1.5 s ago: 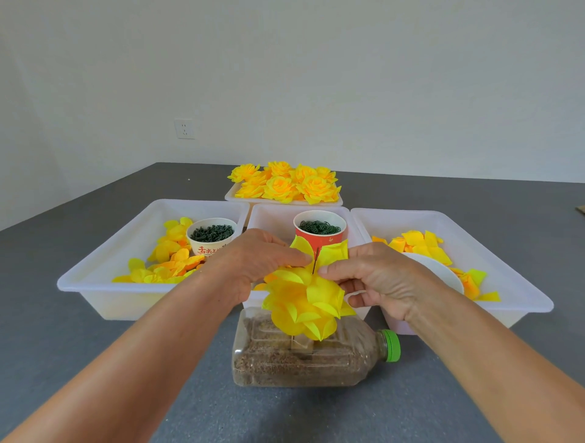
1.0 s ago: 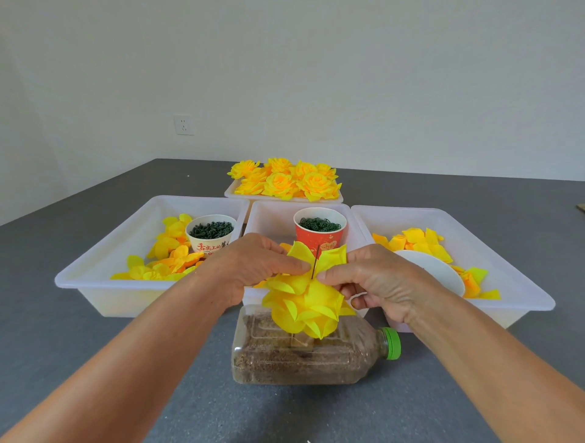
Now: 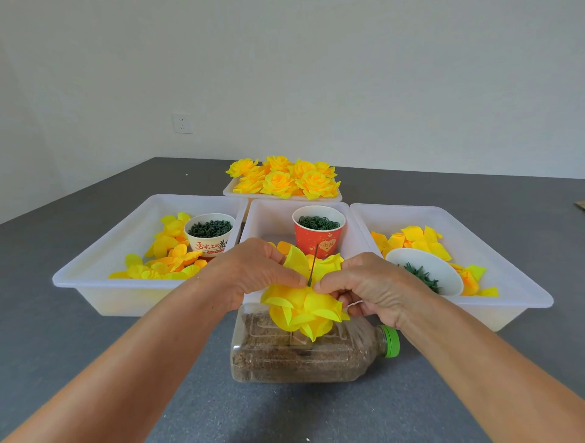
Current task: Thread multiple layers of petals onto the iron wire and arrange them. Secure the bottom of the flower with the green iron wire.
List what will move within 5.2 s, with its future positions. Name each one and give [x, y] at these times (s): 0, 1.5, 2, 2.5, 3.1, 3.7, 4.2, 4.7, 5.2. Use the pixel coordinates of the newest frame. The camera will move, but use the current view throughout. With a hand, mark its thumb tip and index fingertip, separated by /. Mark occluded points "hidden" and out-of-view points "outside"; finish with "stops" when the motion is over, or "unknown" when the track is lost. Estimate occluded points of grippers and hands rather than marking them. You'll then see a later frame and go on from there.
yellow fabric rose: [304, 297] [306, 304] [305, 311] [310, 309] stops
green plastic calyx: hidden hidden hidden hidden hidden hidden [419, 254] [336, 231] [312, 244]
left hand: [305, 284]/[301, 276] [305, 282]/[305, 276] [313, 296]/[308, 291] [316, 286]/[314, 286] [317, 286]/[309, 291] stops
right hand: [311, 291]/[326, 287] [301, 287]/[301, 282] [306, 291]/[304, 294] [319, 286]/[322, 282] [402, 281]/[400, 284] [403, 266]/[409, 272] [418, 256]/[420, 250] [337, 231]/[337, 221] [316, 246]/[312, 232]

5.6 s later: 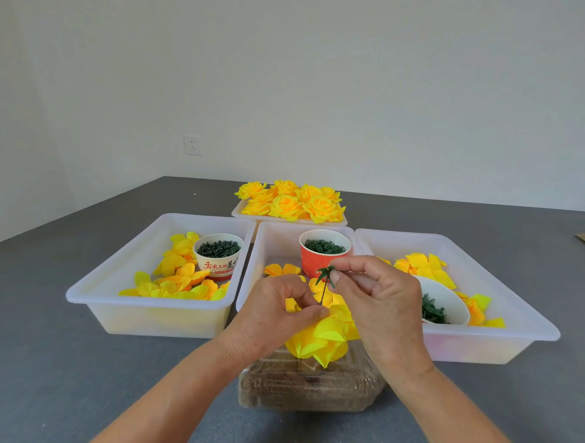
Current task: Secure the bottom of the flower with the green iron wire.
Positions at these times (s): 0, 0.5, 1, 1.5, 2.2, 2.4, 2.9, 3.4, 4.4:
green plastic calyx: [325, 273] [326, 280] [319, 306] [319, 310] [320, 309] [319, 316] stops
left hand: [329, 307]/[317, 313] [328, 307]/[317, 311] [319, 309]/[315, 313] [316, 314]/[315, 304] [318, 305]/[321, 306] [318, 315]/[318, 315] [317, 308]/[322, 306] [319, 312]/[321, 312] [317, 287]/[319, 288]
right hand: [330, 275]/[327, 264] [332, 280]/[328, 277] [320, 288]/[327, 284] [311, 301]/[317, 305] [314, 307]/[317, 304] [313, 315]/[317, 314] [316, 310]/[319, 312] [316, 315]/[322, 317] [311, 312]/[314, 317]

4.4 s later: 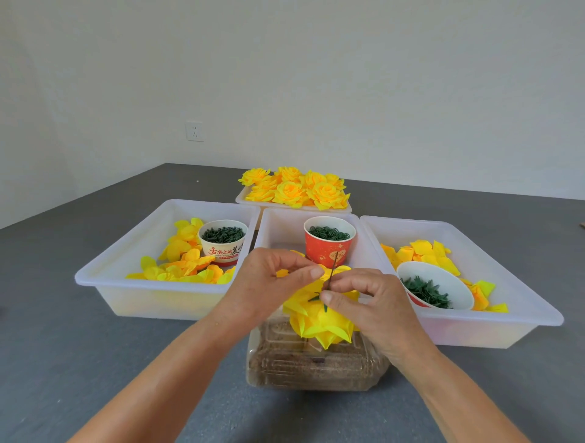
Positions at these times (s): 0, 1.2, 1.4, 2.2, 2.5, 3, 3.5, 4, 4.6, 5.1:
left hand: [324, 270]/[327, 271] [341, 276]/[335, 281] [344, 275]/[335, 281] [339, 275]/[334, 279] [338, 274]/[334, 280] [339, 277]/[335, 280] [340, 276]/[333, 279] [325, 261]/[331, 263] [325, 293]/[327, 286] [323, 298]/[327, 295]
right hand: [318, 296]/[322, 299] [308, 285]/[323, 301] [310, 288]/[321, 301] [317, 296]/[320, 296] [316, 298]/[318, 293] [318, 298]/[324, 295] [312, 290]/[326, 302] [315, 290]/[320, 302] [321, 294]/[319, 294] [322, 298]/[326, 303]

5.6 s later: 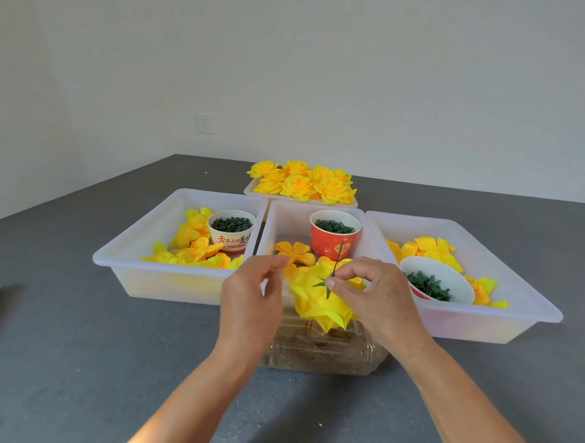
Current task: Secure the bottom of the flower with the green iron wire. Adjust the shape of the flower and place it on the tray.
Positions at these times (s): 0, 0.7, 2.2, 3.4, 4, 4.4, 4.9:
yellow fabric rose: [325, 297] [328, 281] [356, 215] [380, 218] [335, 204] [322, 195] [321, 187]
green plastic calyx: [327, 285] [332, 265] hidden hidden hidden hidden hidden
left hand: [278, 269]/[292, 259] [327, 306]/[328, 292] [338, 309]/[327, 290] [336, 298]/[339, 294] [325, 191]/[325, 196] [315, 182]/[319, 187] [301, 180]/[308, 188]
right hand: [323, 279]/[329, 286] [328, 258]/[331, 266] [363, 190]/[368, 197] [379, 224]/[378, 225] [335, 213]/[330, 211] [322, 209]/[318, 208] [315, 201]/[313, 204]

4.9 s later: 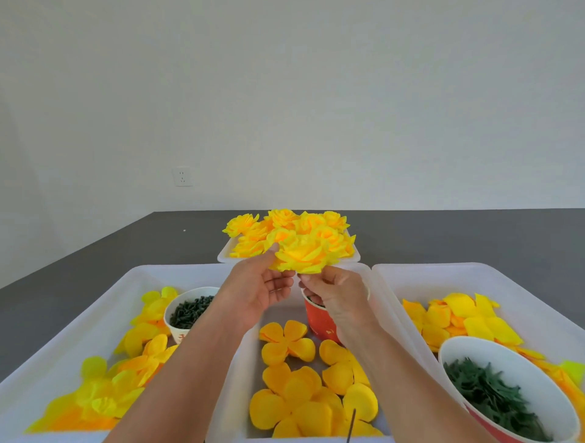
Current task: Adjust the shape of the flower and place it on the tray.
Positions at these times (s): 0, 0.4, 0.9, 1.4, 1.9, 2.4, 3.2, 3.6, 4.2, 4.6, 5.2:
yellow fabric rose: [306, 252] [311, 265] [308, 274] [295, 285] [310, 270] [319, 267] [304, 278] [305, 273] [315, 265] [313, 261] [317, 265]
left hand: [278, 246]/[289, 256] [283, 271]/[282, 268] [275, 269]/[282, 266] [274, 267]/[274, 278] [302, 274]/[297, 261] [324, 289]/[317, 283] [287, 262]/[288, 263] [282, 248]/[286, 262] [290, 258]/[293, 259] [281, 266]/[288, 257] [312, 273]/[311, 271]
right hand: [302, 273]/[299, 278] [310, 281]/[307, 283] [310, 282]/[306, 284] [302, 292]/[294, 287] [313, 278]/[312, 280] [323, 270]/[321, 276] [309, 281]/[306, 283] [309, 282]/[304, 281] [315, 280]/[312, 281] [311, 275]/[310, 276] [319, 273]/[316, 275]

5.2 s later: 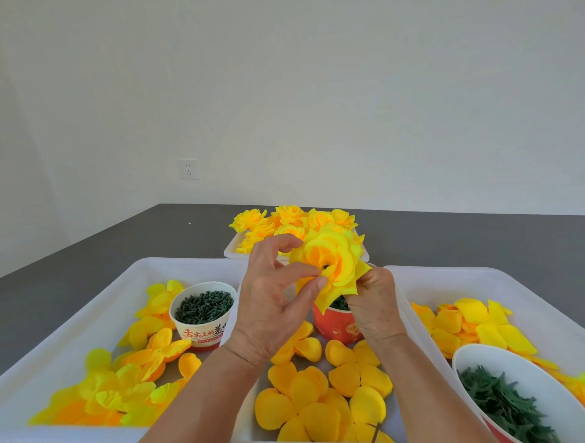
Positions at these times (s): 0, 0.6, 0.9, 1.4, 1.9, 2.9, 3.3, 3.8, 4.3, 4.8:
yellow fabric rose: [329, 265] [331, 260] [328, 260] [324, 263] [319, 265] [316, 275] [314, 273] [324, 266] [308, 283] [309, 284]
left hand: [326, 273]/[323, 271] [316, 261]/[317, 239] [289, 251]/[299, 270] [277, 254]/[282, 260] [288, 264]/[286, 277] [284, 263]/[290, 266] [280, 265]/[286, 261] [288, 269]/[295, 285] [281, 277]/[283, 276] [283, 267]/[284, 273]
right hand: [329, 273]/[326, 274] [331, 273]/[329, 280] [324, 275]/[323, 276] [319, 276]/[320, 275] [319, 278]/[317, 279] [314, 284]/[313, 282] [312, 285]/[310, 284] [321, 276]/[321, 270] [311, 293]/[307, 292] [316, 289]/[313, 291]

